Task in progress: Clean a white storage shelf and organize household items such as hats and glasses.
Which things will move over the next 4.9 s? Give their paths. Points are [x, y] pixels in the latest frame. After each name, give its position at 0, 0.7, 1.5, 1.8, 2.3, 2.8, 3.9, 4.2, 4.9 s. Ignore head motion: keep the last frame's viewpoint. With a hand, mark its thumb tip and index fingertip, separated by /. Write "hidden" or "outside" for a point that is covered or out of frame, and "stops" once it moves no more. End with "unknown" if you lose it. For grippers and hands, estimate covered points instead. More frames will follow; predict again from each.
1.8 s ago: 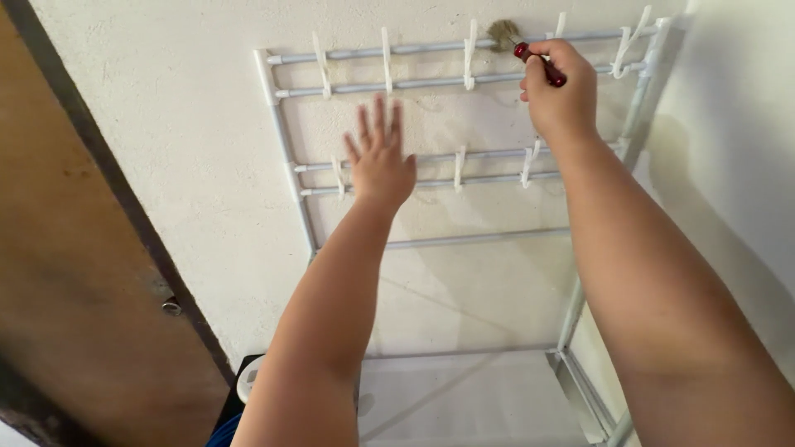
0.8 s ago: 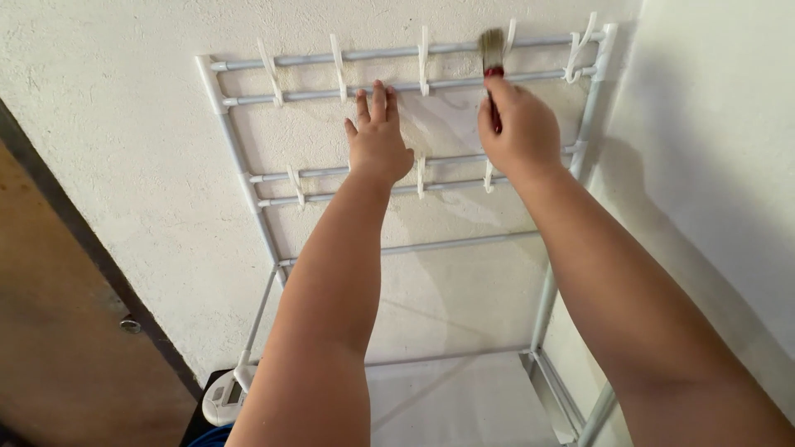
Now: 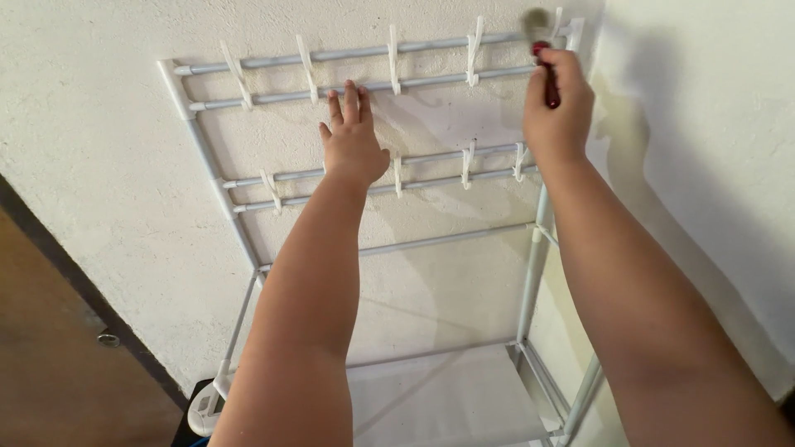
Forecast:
small paintbrush with red handle: [543, 56] [590, 69] [579, 98] [527, 114] [445, 101] [449, 113] [589, 111] [619, 50] [442, 110]
left hand: [384, 155]/[360, 87] [384, 154]/[359, 87] [382, 151]/[354, 88] [379, 150]/[356, 86] [370, 148]/[358, 88] [363, 151]/[358, 89] [373, 155]/[361, 88] [375, 155]/[362, 88] [382, 159]/[366, 95]
right hand: [538, 71]/[535, 63] [601, 56]/[597, 52] [582, 95]/[583, 90] [537, 117]/[539, 111] [452, 127]/[452, 112] [450, 129]/[454, 117] [607, 92]/[605, 91] [622, 57]/[613, 56] [446, 128]/[445, 116]

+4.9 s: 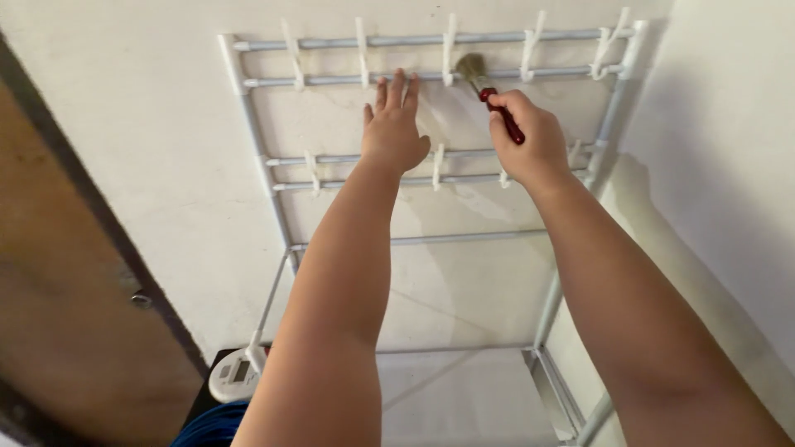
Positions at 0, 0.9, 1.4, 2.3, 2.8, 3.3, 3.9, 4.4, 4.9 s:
small paintbrush with red handle: [489, 97] [358, 117] [309, 117] [264, 161] [273, 176] [271, 157] [278, 182] [272, 187] [319, 136]
left hand: [420, 143]/[411, 77] [382, 204]/[384, 159] [380, 199]/[382, 167] [403, 176]/[401, 150] [401, 172]/[396, 147] [404, 181]/[397, 153] [403, 177]/[397, 147] [397, 178]/[395, 143] [408, 187]/[396, 151]
right hand: [491, 116]/[492, 103] [359, 141]/[358, 126] [312, 136]/[310, 124] [266, 173]/[264, 166] [277, 185]/[275, 176] [264, 156]/[271, 156] [277, 186]/[281, 186] [276, 195]/[283, 195] [317, 145]/[316, 143]

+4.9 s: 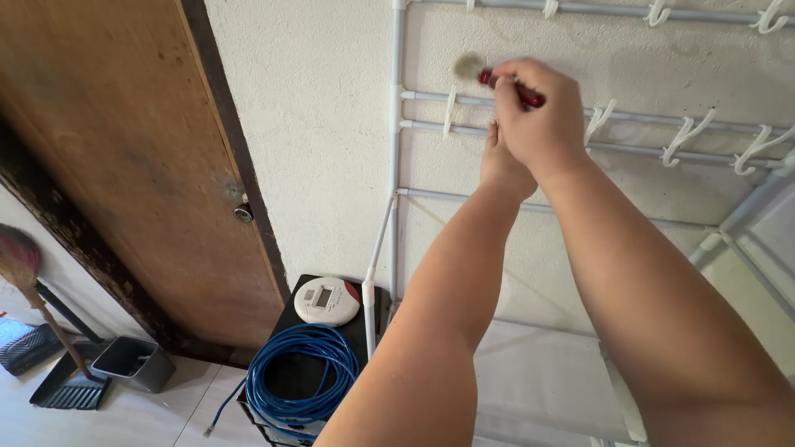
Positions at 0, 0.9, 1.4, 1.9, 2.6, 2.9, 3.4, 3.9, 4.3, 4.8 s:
small paintbrush with red handle: [494, 81] [500, 110] [480, 135] [489, 147] [544, 146] [561, 152] [583, 162] [589, 177] [538, 148] [535, 158]
left hand: [544, 158]/[540, 114] [464, 134]/[464, 114] [451, 97]/[444, 89] [449, 101]/[443, 94] [450, 111]/[444, 99] [442, 116]/[442, 99] [438, 115]/[443, 99] [437, 115]/[443, 101] [441, 115]/[443, 103] [434, 117]/[441, 101]
right hand: [491, 90]/[486, 88] [508, 119]/[504, 110] [480, 155]/[479, 142] [478, 169]/[487, 166] [552, 166]/[555, 151] [564, 169]/[569, 152] [566, 186]/[571, 171] [587, 187]/[590, 173] [544, 175]/[545, 157] [540, 172]/[537, 156]

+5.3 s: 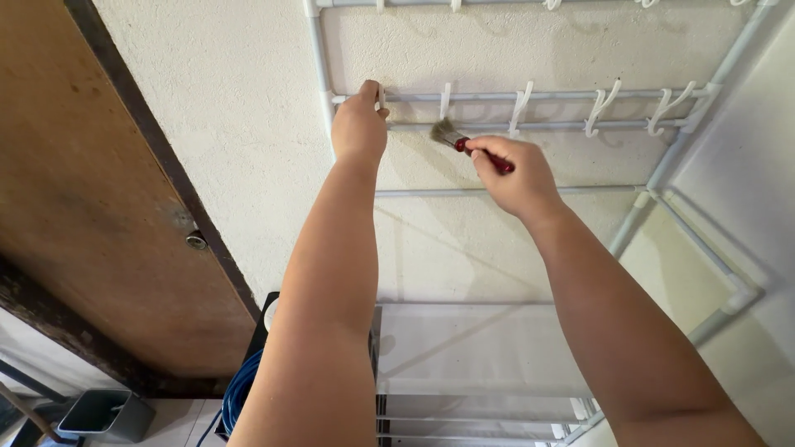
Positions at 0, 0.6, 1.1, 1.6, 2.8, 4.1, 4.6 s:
small paintbrush with red handle: [468, 147] [466, 148] [535, 146] [579, 126] [612, 140] [698, 133] [748, 113]
left hand: [375, 112]/[377, 97] [379, 111]/[377, 97] [379, 108]/[376, 98] [378, 110]/[375, 95] [508, 146]/[499, 98] [513, 151]/[501, 98] [514, 155]/[501, 97]
right hand: [474, 152]/[469, 138] [473, 153]/[469, 138] [551, 149]/[547, 138] [593, 136]/[593, 122] [608, 160]/[608, 145] [702, 142]/[701, 130] [747, 132]/[746, 120]

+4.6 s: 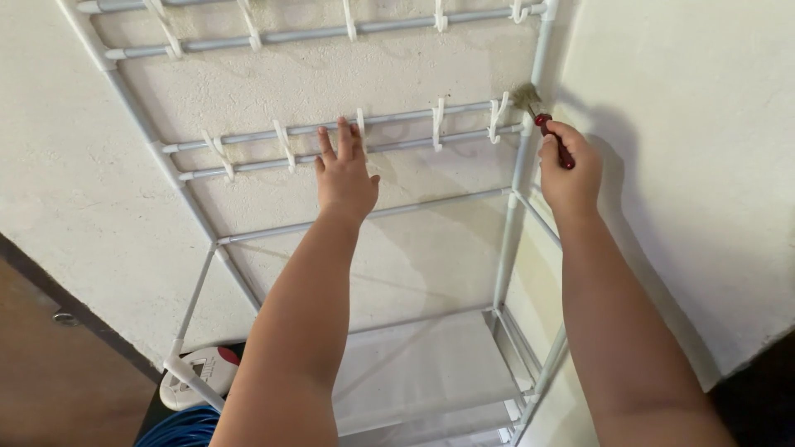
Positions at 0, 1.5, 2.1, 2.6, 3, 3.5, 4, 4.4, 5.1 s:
small paintbrush with red handle: [544, 123] [536, 156] [507, 176] [471, 172] [460, 165] [485, 171] [449, 184] [417, 181] [401, 124]
left hand: [376, 178]/[351, 127] [376, 180]/[352, 126] [371, 181]/[349, 126] [357, 172]/[350, 125] [358, 176]/[354, 130] stops
right hand: [547, 139]/[545, 128] [543, 167]/[539, 156] [519, 182]/[512, 175] [468, 182]/[471, 171] [478, 171]/[474, 161] [514, 166]/[502, 164] [463, 193]/[459, 186] [413, 195]/[418, 180] [401, 123]/[411, 127]

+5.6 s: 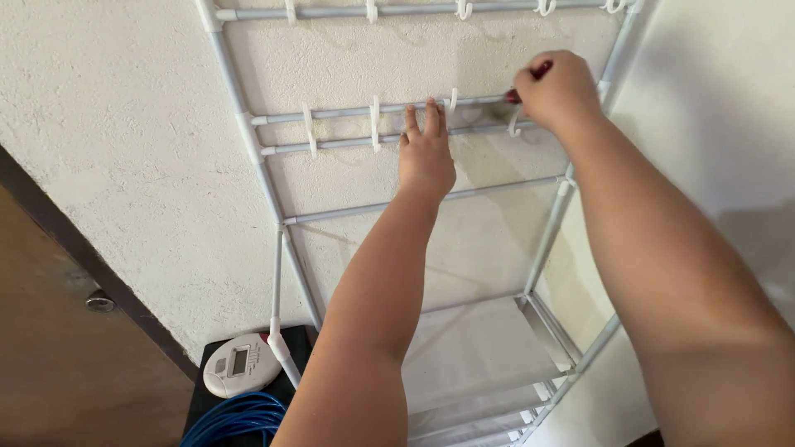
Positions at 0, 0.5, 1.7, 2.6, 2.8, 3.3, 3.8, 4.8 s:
small paintbrush with red handle: [518, 92] [509, 146] [487, 176] [408, 166] [410, 166] [416, 163] [362, 149] [318, 179]
left hand: [439, 155]/[435, 104] [431, 148]/[439, 101] [417, 145]/[433, 103] [301, 153]/[280, 93] [298, 153]/[290, 103] [279, 148]/[289, 110] [277, 150]/[290, 111] [274, 130]/[277, 88]
right hand: [515, 86]/[517, 96] [508, 160]/[502, 151] [501, 179]/[492, 172] [414, 169]/[408, 165] [419, 173]/[413, 166] [428, 172]/[418, 166] [382, 149]/[370, 148] [323, 201]/[319, 185]

